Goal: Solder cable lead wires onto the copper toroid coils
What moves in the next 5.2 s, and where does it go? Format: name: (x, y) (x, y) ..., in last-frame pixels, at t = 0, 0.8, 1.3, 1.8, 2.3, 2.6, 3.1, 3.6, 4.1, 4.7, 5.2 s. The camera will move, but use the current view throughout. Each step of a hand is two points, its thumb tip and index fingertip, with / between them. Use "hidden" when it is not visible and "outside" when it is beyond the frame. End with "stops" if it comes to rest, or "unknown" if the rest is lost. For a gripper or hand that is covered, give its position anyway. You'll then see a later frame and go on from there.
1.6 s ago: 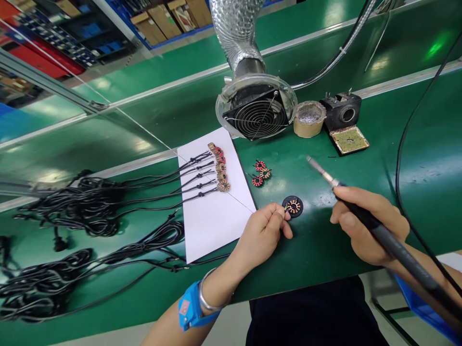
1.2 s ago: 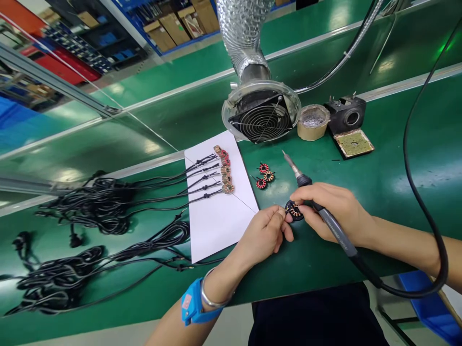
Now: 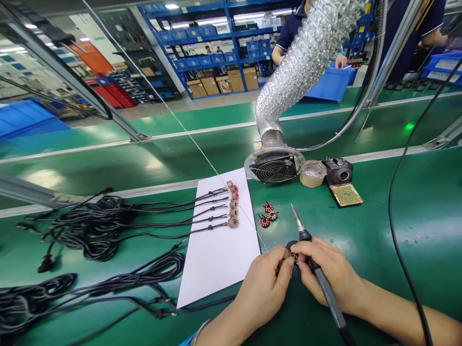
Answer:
soldering iron: (319, 272) (322, 274) (360, 259) (358, 262) (356, 268) (358, 272) (362, 272) (362, 243) (339, 209) (318, 255) (322, 246)
copper toroid coil: (295, 258) (296, 254) (296, 252) (296, 253) (296, 252) (295, 252) (296, 252) (296, 252) (295, 253) (295, 254) (310, 262)
bundled black power cable: (148, 272) (149, 276) (150, 279) (155, 277) (156, 276) (158, 276) (161, 274) (157, 275) (157, 272) (153, 274) (152, 274)
thin silver solder wire: (249, 223) (248, 230) (246, 235) (246, 235) (246, 235) (247, 235) (248, 235) (248, 236) (249, 224) (247, 222) (248, 216)
left hand: (292, 257)/(289, 275) (301, 257)/(293, 265) (294, 249)/(292, 256) (293, 248)/(292, 259) (293, 247)/(291, 258) (293, 247)/(293, 258) (294, 248)/(293, 259) (295, 254)/(295, 263) (294, 263)/(294, 268) (295, 265)/(294, 249) (297, 269)/(295, 265)
right hand: (306, 263)/(293, 256) (307, 261)/(296, 257) (337, 255)/(327, 241) (337, 258)/(327, 253) (340, 264)/(327, 260) (339, 268)/(324, 261) (343, 269)/(328, 261) (341, 237)/(332, 227) (324, 208)/(317, 199) (303, 259)/(299, 253) (308, 277)/(301, 241)

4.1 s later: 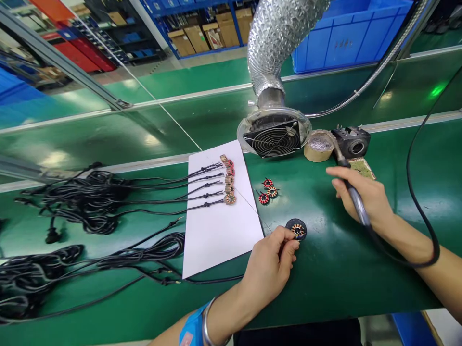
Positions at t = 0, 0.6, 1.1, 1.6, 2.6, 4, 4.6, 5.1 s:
soldering iron: (350, 187) (322, 234) (328, 229) (333, 231) (329, 250) (332, 238) stops
copper toroid coil: (297, 231) (296, 232) (313, 243) (315, 250) (320, 265) (319, 245) (321, 243) (323, 244)
bundled black power cable: (148, 251) (144, 248) (106, 267) (91, 277) (126, 261) (128, 259) (121, 259) (125, 258)
thin silver solder wire: (247, 202) (246, 199) (245, 194) (245, 191) (251, 189) (246, 190) stops
left hand: (295, 241)/(295, 245) (296, 242)/(296, 226) (299, 250)/(297, 245) (295, 251)/(301, 246) (298, 256)/(300, 259) (297, 250)/(300, 248) (296, 250)/(298, 249) (299, 253)/(302, 249)
right hand: (332, 186)/(325, 176) (305, 237)/(301, 233) (311, 258)/(305, 222) (310, 238)/(306, 227) (309, 251)/(296, 241) (312, 254)/(300, 232) (306, 254)/(302, 226) (305, 259)/(302, 230)

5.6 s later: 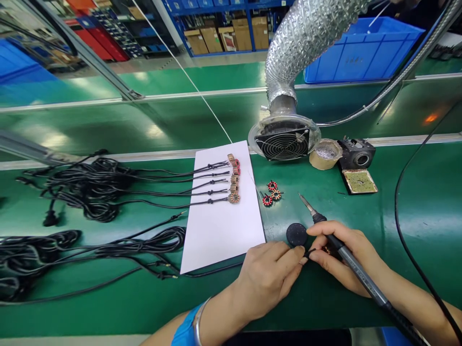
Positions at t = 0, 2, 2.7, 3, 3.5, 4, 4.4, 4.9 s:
soldering iron: (342, 251) hidden (238, 215) (238, 217) (305, 206) (317, 230) (319, 242) (320, 244)
copper toroid coil: (276, 196) (276, 196) (276, 196) (276, 196) (276, 196) (292, 222) (298, 235) (297, 235)
bundled black power cable: (148, 244) (104, 250) (89, 183) stops
thin silver solder wire: (254, 187) (12, 186) (74, 126) (100, 134) (216, 163) (240, 166) (250, 182) (250, 186)
left hand: (302, 259)/(305, 251) outside (39, 180)/(66, 172) (55, 197)/(57, 177) (229, 226)/(245, 226) (268, 231)/(278, 230) (279, 246)/(288, 235) (281, 249)/(292, 236)

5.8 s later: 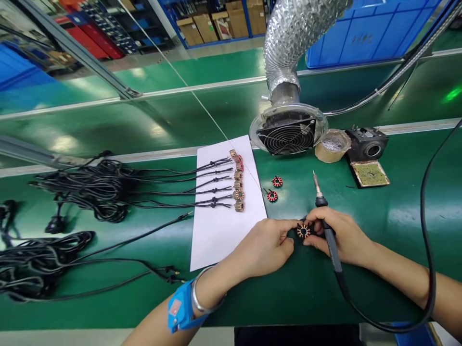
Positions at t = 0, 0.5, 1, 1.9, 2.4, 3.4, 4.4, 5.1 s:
soldering iron: (328, 234) (324, 241) (331, 245) (326, 243) (326, 256) (321, 245) (349, 238) hidden
bundled black power cable: (47, 256) (47, 256) (47, 256) (47, 256) (47, 256) (47, 256) (47, 256) (28, 270)
thin silver solder wire: (253, 178) (250, 175) (253, 185) (259, 181) (254, 181) (257, 180) (170, 159) (84, 135)
left hand: (290, 240)/(307, 231) (299, 223)/(294, 234) (304, 245)/(295, 247) (292, 232)/(295, 228) (289, 230)/(293, 232) (292, 232)/(292, 240) (174, 223)/(185, 216) (133, 251)/(146, 238)
right hand: (309, 239)/(310, 224) (314, 230)/(298, 226) (318, 237)/(306, 236) (312, 230)/(302, 231) (313, 243)/(298, 239) (316, 242)/(297, 233) (326, 232)/(320, 219) unknown

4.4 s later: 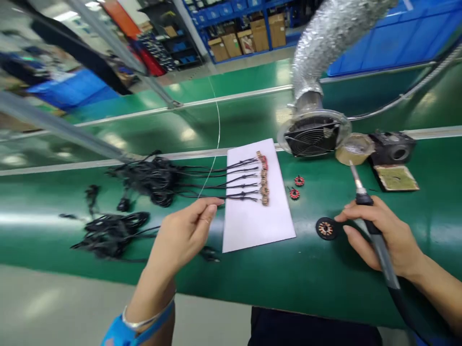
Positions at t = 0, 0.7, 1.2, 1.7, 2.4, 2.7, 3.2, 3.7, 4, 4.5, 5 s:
soldering iron: (375, 235) hidden hidden (360, 232) (354, 239) (363, 233) (356, 230) (356, 231) (356, 235) (350, 242) (356, 231)
bundled black power cable: (115, 233) (90, 241) (90, 238) (72, 268) (156, 263) (164, 258) (188, 239) (184, 240) (182, 241) (179, 238) (180, 237)
thin silver solder wire: (216, 156) (161, 136) (161, 136) (161, 136) (161, 136) (279, 162) (277, 168) (276, 169) (279, 167) (276, 170) (286, 166)
left hand: (218, 208)/(224, 204) (180, 230)/(189, 221) outside (202, 232)/(203, 240) (260, 237)/(266, 236) (325, 228)/(319, 241) (319, 229)/(316, 239) (320, 236)/(317, 244) (321, 237)/(317, 245) (316, 225)/(313, 231) (328, 236)/(315, 245)

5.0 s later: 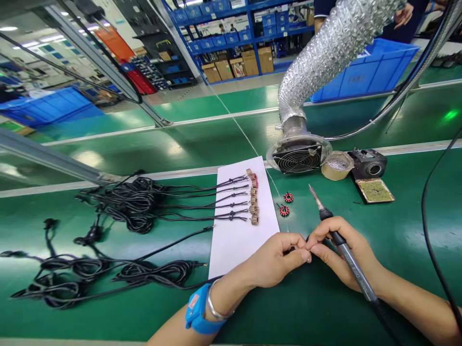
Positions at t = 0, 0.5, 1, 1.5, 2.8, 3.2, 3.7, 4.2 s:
soldering iron: (341, 245) (322, 262) (339, 258) (337, 264) (379, 264) (377, 265) (375, 266) (369, 288)
copper toroid coil: hidden hidden (307, 249) hidden (315, 244) stops
bundled black power cable: (157, 274) (152, 277) (158, 271) (161, 270) (165, 270) (167, 268) stops
thin silver solder wire: (273, 183) (265, 185) (228, 186) (240, 198) (261, 216) stops
left hand: (316, 253)/(305, 263) (303, 259)/(307, 267) (303, 246)/(302, 262) (302, 249)/(297, 260) (303, 240)/(302, 249) stops
right hand: (314, 245)/(317, 240) (307, 255)/(300, 251) (320, 249)/(303, 240) (321, 252)/(301, 241) (351, 254)/(344, 248) (349, 253)/(341, 247) (347, 256)/(340, 248) (345, 275)/(330, 262)

